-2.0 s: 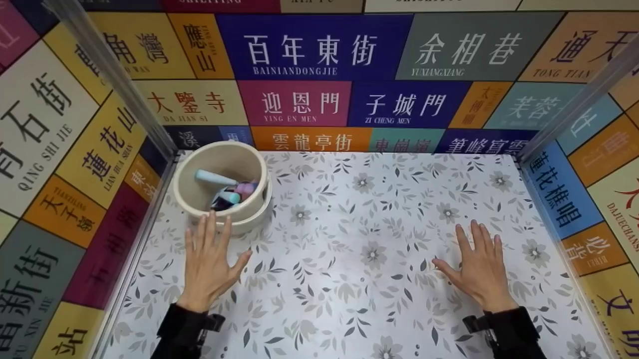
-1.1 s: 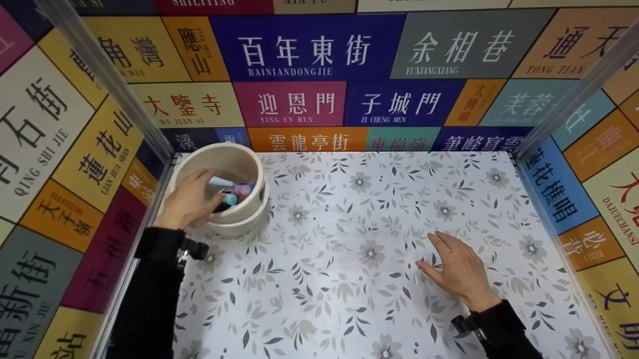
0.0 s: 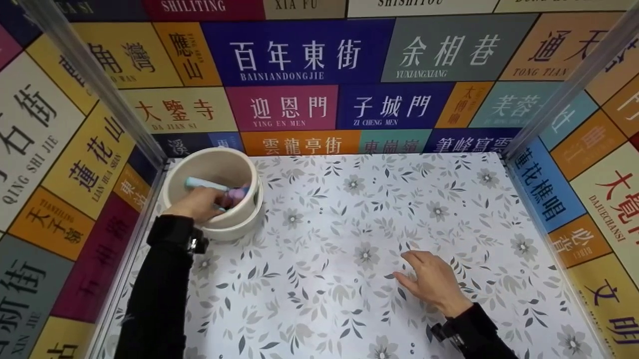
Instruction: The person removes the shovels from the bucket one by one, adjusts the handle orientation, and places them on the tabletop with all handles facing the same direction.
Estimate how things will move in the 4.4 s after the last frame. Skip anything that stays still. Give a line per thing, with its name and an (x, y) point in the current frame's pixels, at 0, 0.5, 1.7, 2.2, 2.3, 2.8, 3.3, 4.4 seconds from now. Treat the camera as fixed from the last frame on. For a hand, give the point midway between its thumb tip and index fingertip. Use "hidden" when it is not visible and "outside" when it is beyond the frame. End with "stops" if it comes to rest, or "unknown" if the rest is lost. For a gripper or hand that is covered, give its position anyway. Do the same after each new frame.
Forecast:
light blue toy trowel: (218, 206) hidden (204, 200) (193, 190) (192, 188) (218, 175) (306, 200) (350, 222)
left hand: (232, 206) (229, 205) (202, 193) (190, 190) (189, 190) (212, 193) (293, 220) (341, 243)
right hand: (404, 260) (402, 262) (406, 259) (420, 243) (422, 238) (422, 225) (382, 228) (349, 221)

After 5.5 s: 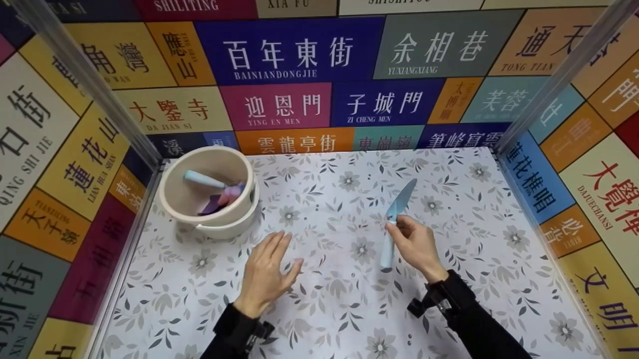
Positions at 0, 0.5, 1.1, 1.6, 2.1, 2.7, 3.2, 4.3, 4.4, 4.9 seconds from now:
light blue toy trowel: (393, 216) (443, 211) (465, 210) (462, 216) (457, 220) (456, 221) (454, 221) (456, 227) stops
left hand: (302, 241) (257, 252) (250, 256) (251, 257) (253, 258) (254, 258) (253, 259) (265, 245) (265, 244) (253, 215)
right hand: (393, 219) (444, 215) (468, 211) (463, 224) (462, 230) (461, 232) (462, 227) (416, 241) (414, 244) (413, 246)

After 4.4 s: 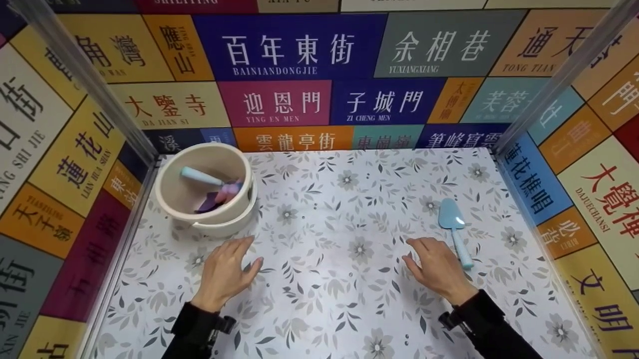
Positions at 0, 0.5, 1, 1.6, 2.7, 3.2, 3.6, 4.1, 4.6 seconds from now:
purple shovel with pink handle: (214, 199) (214, 199) (214, 199) (214, 199) (227, 188) (228, 186) (224, 186) (218, 190) (216, 196)
left hand: (263, 243) (251, 213) (226, 173) (230, 179) (238, 190) (235, 189) (231, 186) (227, 187) (222, 190)

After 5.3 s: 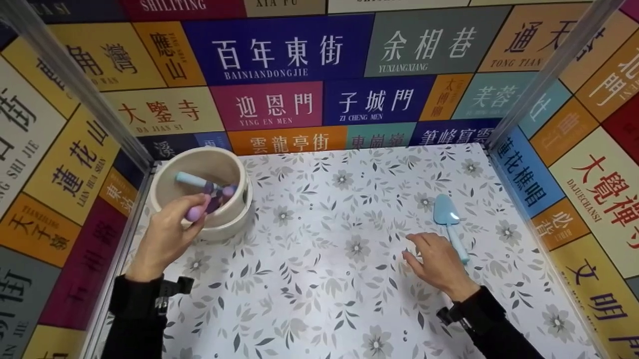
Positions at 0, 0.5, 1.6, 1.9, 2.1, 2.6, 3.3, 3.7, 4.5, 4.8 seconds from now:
purple shovel with pink handle: (206, 202) (223, 188) (319, 212) (333, 221) (340, 225) (343, 226) (353, 217) (344, 235) (341, 246) (339, 241)
left hand: (211, 204) (236, 200) (341, 241) (355, 257) (359, 263) (362, 265) (328, 211) (329, 212) (332, 223) (328, 222)
right hand: (412, 240) (413, 225) (361, 198) (351, 200) (350, 204) (354, 204) (359, 189) (345, 212) (341, 226) (351, 223)

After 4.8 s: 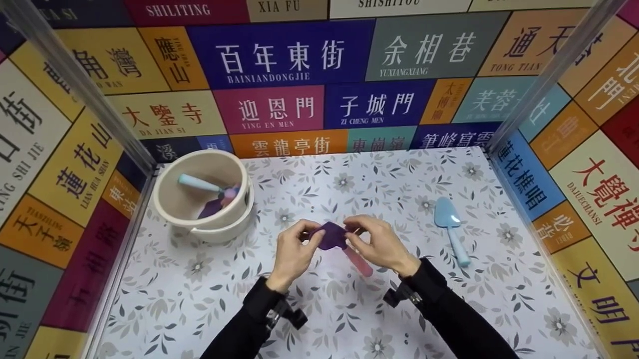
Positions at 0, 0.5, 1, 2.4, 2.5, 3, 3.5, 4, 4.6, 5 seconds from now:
purple shovel with pink handle: (340, 243) (335, 235) (338, 240) (361, 222) (369, 216) (416, 202) (420, 215) (419, 226) stops
left hand: (329, 224) (320, 221) (322, 227) (302, 230) (296, 233) (271, 251) (266, 258) stops
right hand: (352, 225) (361, 233) (358, 241) (381, 227) (391, 223) (429, 213) (431, 225) (429, 235) stops

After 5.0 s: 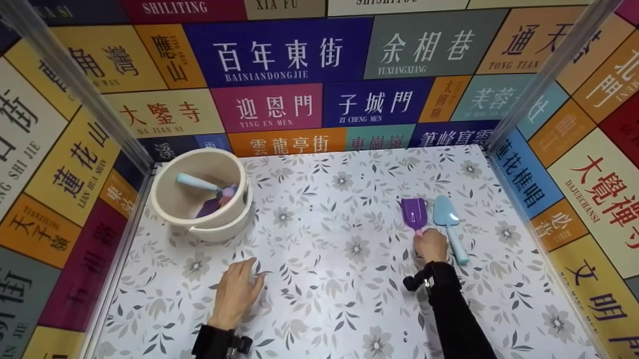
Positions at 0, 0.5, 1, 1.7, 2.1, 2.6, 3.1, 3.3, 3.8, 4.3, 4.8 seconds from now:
orange shovel with lilac handle: (227, 194) (227, 194) (227, 194) (227, 194) (227, 194) (227, 194) (228, 192) (228, 192) (228, 192) (220, 193) (211, 193)
left hand: (265, 261) (265, 261) (270, 259) (272, 251) (246, 212) (224, 180) (234, 190) (236, 192) (237, 193) (232, 193) (224, 192)
right hand: (425, 233) (428, 228) (421, 232) (411, 246) stops

